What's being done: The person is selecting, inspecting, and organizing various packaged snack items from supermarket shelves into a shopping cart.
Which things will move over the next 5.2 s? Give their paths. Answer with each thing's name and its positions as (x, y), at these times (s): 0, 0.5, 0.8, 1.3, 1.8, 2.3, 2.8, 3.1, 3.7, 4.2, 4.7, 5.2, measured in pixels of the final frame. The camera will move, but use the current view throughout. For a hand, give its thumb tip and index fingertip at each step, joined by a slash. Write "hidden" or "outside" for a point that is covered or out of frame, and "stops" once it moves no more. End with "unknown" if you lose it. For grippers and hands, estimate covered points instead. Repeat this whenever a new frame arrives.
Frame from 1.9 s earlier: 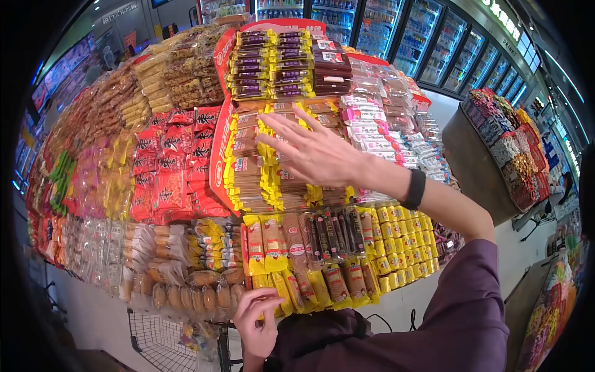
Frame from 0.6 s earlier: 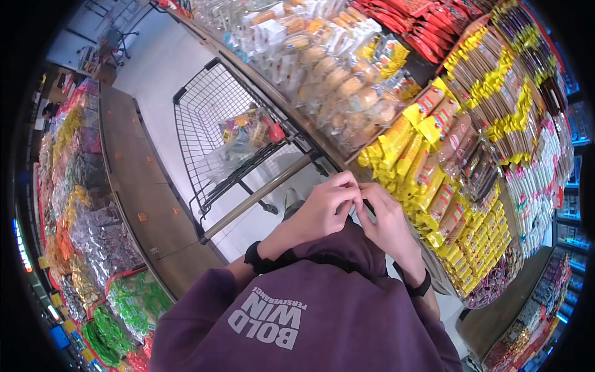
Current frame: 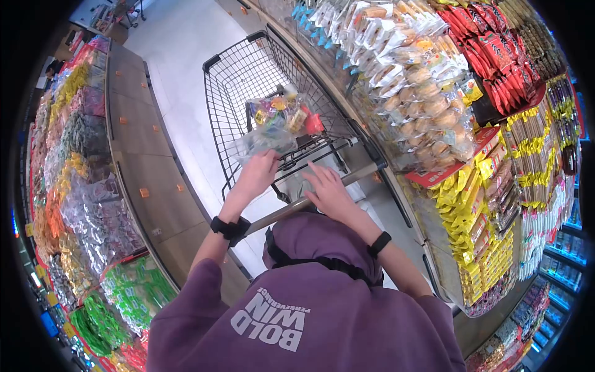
clear plastic bag: (262, 144) (261, 141) (262, 141) (273, 147) (268, 160) (264, 159) (262, 148) (264, 160) (259, 151) (263, 147) (265, 145) (309, 187)
left hand: (276, 162)/(275, 160) (276, 159)/(269, 164) (283, 160)/(276, 167) (275, 141)/(272, 144) (284, 154)/(284, 153) (287, 149)/(288, 149) (289, 143)/(289, 143) (285, 157)/(285, 156) (283, 148)/(283, 144) (278, 146)/(277, 143) (268, 139)/(261, 149) (341, 174)/(349, 185)
right hand: (309, 192)/(306, 175) (307, 185)/(311, 183) (310, 184)/(313, 185) (313, 185)/(313, 185) (313, 192)/(314, 189) (313, 190)/(315, 189) (313, 188)/(315, 190) (313, 190)/(316, 188) (314, 191)/(315, 188) (312, 188)/(317, 187) (314, 187)/(317, 188) (371, 249)/(374, 236)

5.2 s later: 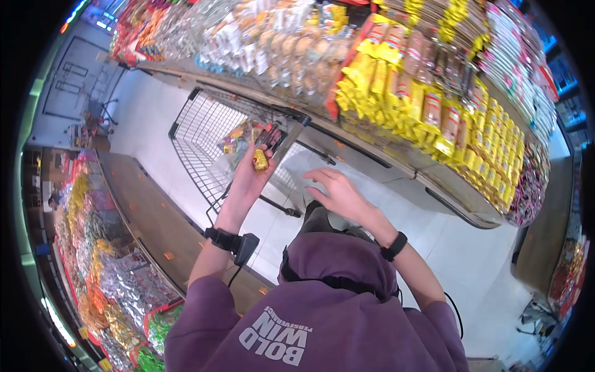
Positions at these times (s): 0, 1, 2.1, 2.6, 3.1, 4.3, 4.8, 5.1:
small yellow snack roll: (260, 160) (442, 170) (486, 174) (518, 192) (506, 184) (511, 183) stops
left hand: (250, 142)/(263, 147) (449, 176)/(450, 149) (494, 183)/(508, 154) (518, 209)/(531, 179) (504, 210)/(519, 177) (504, 202)/(516, 180) (501, 202)/(514, 179) (503, 206)/(513, 174)
right hand: (311, 190)/(307, 177) (458, 191)/(467, 173) (501, 161)/(496, 158) (526, 198)/(528, 188) (515, 191)/(518, 184) (513, 207)/(517, 195) (511, 206)/(514, 192) (515, 206)/(524, 188)

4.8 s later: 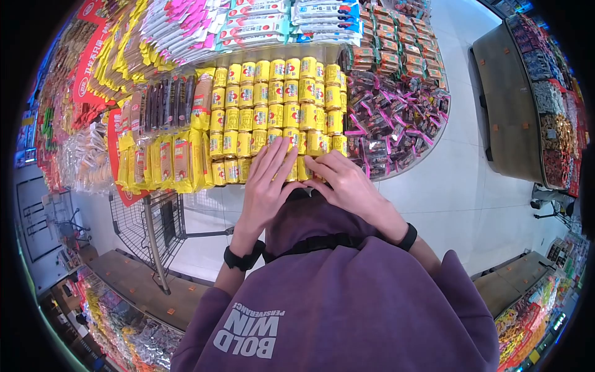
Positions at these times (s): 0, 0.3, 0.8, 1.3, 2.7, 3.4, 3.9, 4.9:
left hand: (301, 184)/(295, 148) (302, 188)/(282, 146) (303, 185)/(285, 141) stops
right hand: (310, 185)/(310, 161) (316, 183)/(319, 149) (313, 185)/(315, 144) (344, 161)/(346, 143) (341, 136)/(341, 127) (318, 126)/(336, 95) (317, 138)/(333, 100) (363, 74)/(359, 66)

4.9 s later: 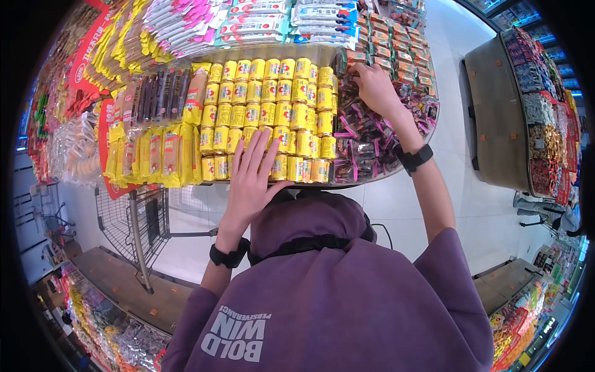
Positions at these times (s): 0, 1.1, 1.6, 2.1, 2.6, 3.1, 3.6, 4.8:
right hand: (355, 78)/(352, 70) (365, 90)/(360, 83) (371, 72)/(359, 66) (391, 89)/(378, 82) (385, 84)/(377, 79) (366, 82)/(354, 71) (386, 74)/(379, 64) (403, 111)/(415, 97)

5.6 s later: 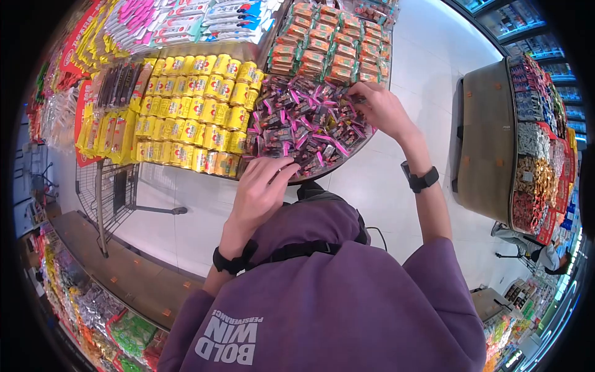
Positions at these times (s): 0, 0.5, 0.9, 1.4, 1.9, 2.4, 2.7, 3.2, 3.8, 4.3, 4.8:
left hand: (281, 176)/(292, 166) (312, 179)/(314, 170) (331, 148)/(332, 142) (320, 148)/(326, 140) (325, 151)/(331, 144) (335, 150)/(338, 142) (327, 152)/(331, 143) (335, 147)/(336, 139) (323, 152)/(324, 145) (311, 163)/(317, 151) (306, 174)/(314, 164)
right hand: (359, 104)/(354, 92) (328, 145)/(322, 136) (340, 144)/(331, 130) (355, 108)/(348, 98) (349, 100)/(344, 90) (316, 89)/(314, 76) (320, 91)/(313, 74) (344, 91)/(336, 90) (277, 83)/(272, 78) (310, 62)/(300, 59) (387, 108)/(386, 104)

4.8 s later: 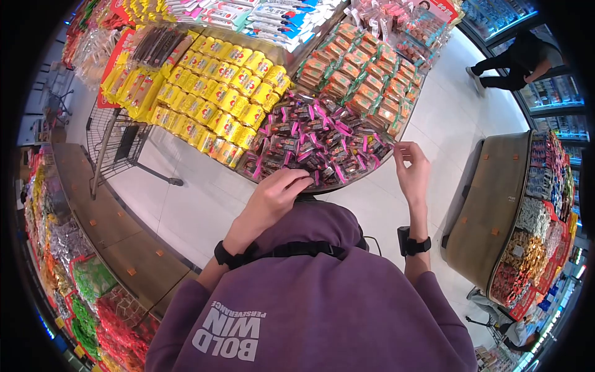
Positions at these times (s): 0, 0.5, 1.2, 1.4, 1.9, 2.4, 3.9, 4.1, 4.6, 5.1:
left hand: (299, 187)/(308, 181) (298, 196)/(306, 187) (219, 245)/(220, 241) (219, 249)/(219, 247) (175, 230)/(178, 227) (172, 213)/(174, 213) (100, 143)/(97, 134) (103, 147)/(102, 140) (105, 139)/(103, 137) (110, 141)/(109, 127)
right hand: (396, 149)/(396, 145) (389, 148)/(390, 146) (262, 189)/(259, 186) (207, 212)/(202, 210) (163, 202)/(158, 200) (236, 107)/(235, 101) (98, 129)/(94, 125) (108, 137)/(102, 134) (110, 136)/(106, 135) (112, 132)/(108, 134)

